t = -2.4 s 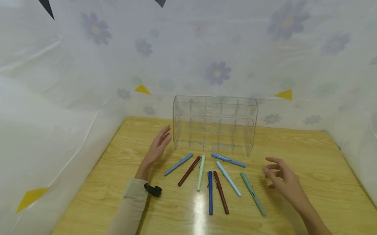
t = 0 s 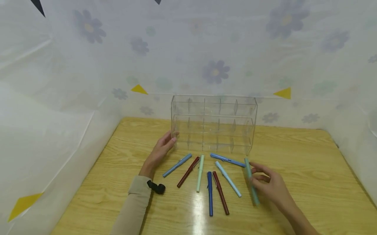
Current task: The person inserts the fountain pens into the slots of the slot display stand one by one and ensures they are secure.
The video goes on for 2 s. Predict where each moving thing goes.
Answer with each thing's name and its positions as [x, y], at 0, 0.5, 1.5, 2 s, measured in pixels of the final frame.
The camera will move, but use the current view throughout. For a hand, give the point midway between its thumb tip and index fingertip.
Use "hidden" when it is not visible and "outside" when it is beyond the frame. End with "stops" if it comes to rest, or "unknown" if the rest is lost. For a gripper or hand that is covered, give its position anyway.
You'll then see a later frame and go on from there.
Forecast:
gray-green fountain pen: [252, 181] [246, 165] [236, 142] [227, 123]
right hand: [251, 171] [248, 154] [239, 130] [232, 109]

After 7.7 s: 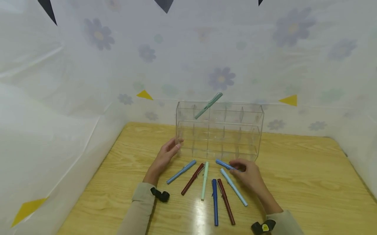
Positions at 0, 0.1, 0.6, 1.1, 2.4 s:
bright blue fountain pen: [233, 168] [233, 168] [234, 168] [237, 163] [243, 139]
right hand: [232, 167] [232, 168] [232, 166] [235, 159] [248, 123]

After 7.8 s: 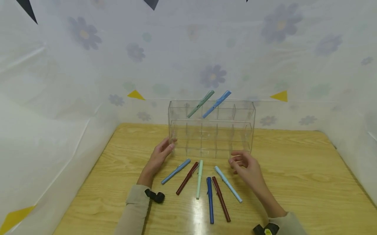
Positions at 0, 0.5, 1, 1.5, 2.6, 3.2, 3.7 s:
pale blue fountain pen: [229, 184] [229, 184] [229, 180] [230, 180] [241, 158] [247, 124] [253, 100]
right hand: [232, 158] [223, 169] [222, 175] [224, 167] [242, 140] [257, 110] [267, 86]

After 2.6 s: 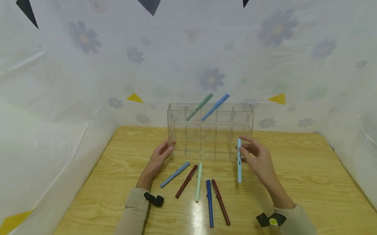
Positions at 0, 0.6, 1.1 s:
pale blue fountain pen: [240, 160] [245, 126] [251, 102]
right hand: [241, 142] [255, 113] [264, 89]

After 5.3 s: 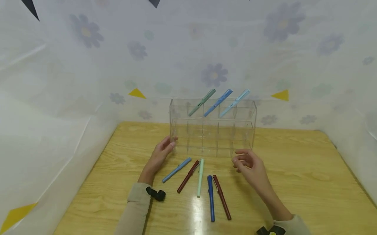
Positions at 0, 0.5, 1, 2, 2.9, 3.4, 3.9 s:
dark red fountain pen: [222, 197] [222, 197] [222, 197] [226, 192] [222, 174] [223, 153] [218, 127]
right hand: [236, 157] [223, 170] [217, 180] [220, 177] [225, 158] [231, 139] [230, 116]

